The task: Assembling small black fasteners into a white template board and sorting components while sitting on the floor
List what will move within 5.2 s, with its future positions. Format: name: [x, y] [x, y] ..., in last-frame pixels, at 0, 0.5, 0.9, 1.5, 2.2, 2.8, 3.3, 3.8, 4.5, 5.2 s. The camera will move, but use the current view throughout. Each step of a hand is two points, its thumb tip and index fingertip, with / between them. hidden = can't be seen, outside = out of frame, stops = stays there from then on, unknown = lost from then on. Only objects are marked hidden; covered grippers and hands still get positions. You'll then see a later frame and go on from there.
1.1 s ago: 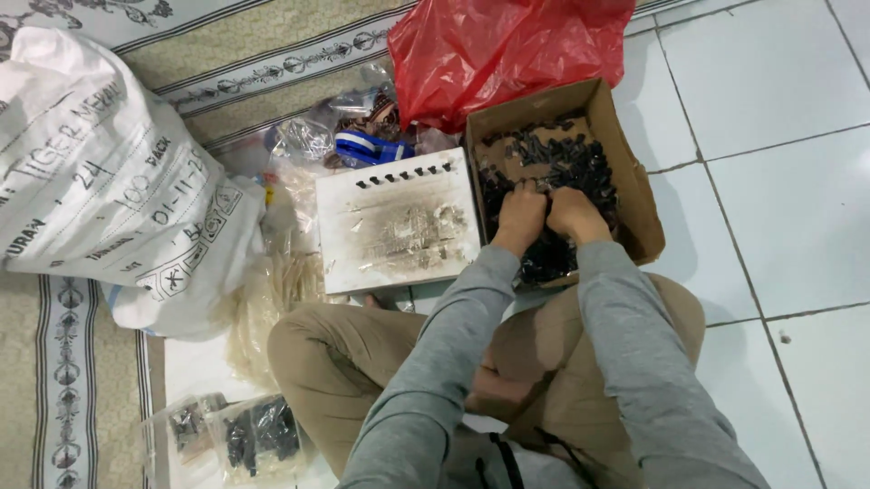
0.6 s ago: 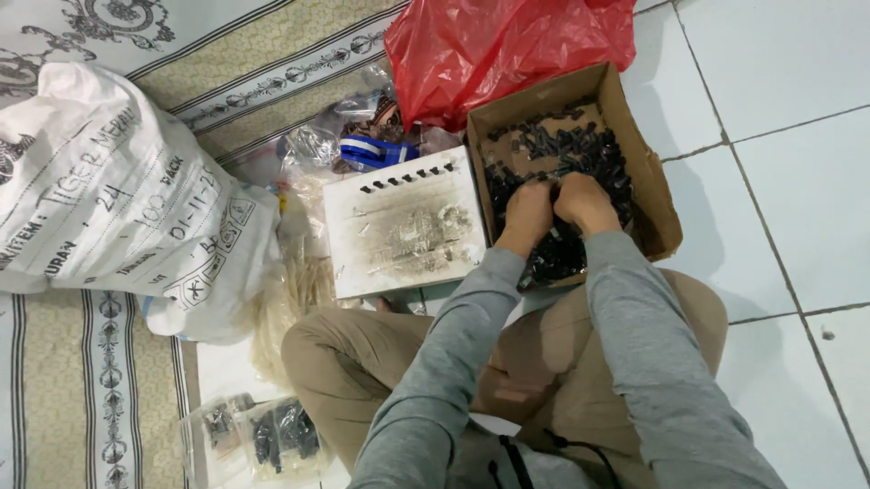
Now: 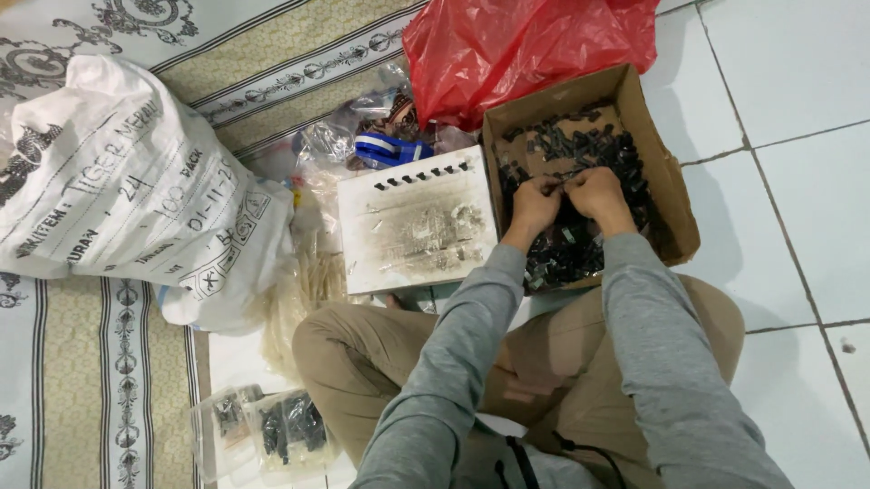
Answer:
small black plastic fastener: hidden hidden hidden [501, 212] [458, 216] [460, 217] [468, 221] [473, 221] [473, 216] [357, 194]
small silver metal clip: hidden hidden hidden [533, 195] [466, 223] [468, 223] [481, 221] [484, 222] hidden hidden
left hand: [558, 187]/[560, 179] [556, 207]/[561, 200] [553, 208]/[556, 206] [504, 211]/[507, 198] [450, 221]/[452, 210] [456, 219]/[455, 209] [459, 224]/[461, 215] [465, 223]/[467, 213] [470, 221]/[471, 210] [356, 228]/[344, 206]
right hand: [567, 185]/[571, 184] [578, 200]/[580, 202] [589, 196]/[590, 201] [531, 194]/[528, 191] [474, 211]/[471, 211] [472, 215]/[471, 215] [482, 220]/[481, 218] [484, 219]/[485, 216] [480, 219]/[482, 212] [364, 193]/[360, 187]

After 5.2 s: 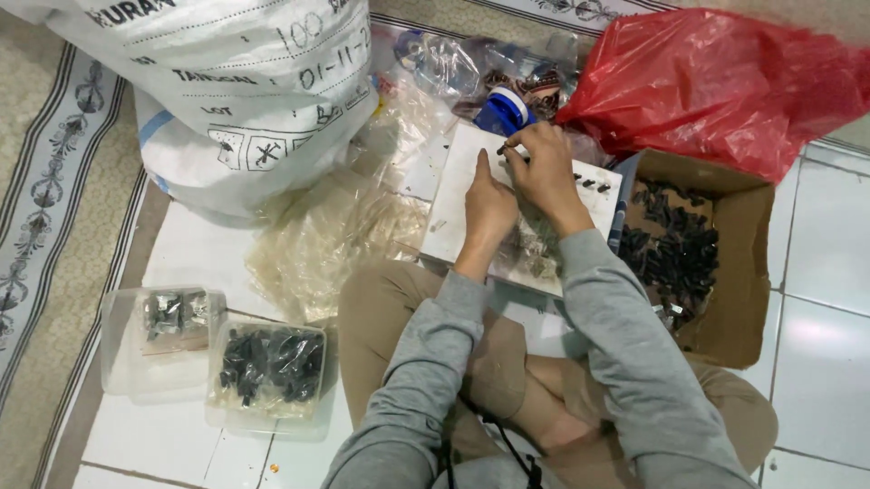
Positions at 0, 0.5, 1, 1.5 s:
left hand: [498, 188]/[485, 154] [500, 187]/[490, 154] [505, 185]/[487, 158] [632, 294]/[644, 286]
right hand: [507, 152]/[509, 145] [498, 158]/[500, 151] [549, 165]/[555, 153] [659, 303]/[659, 295]

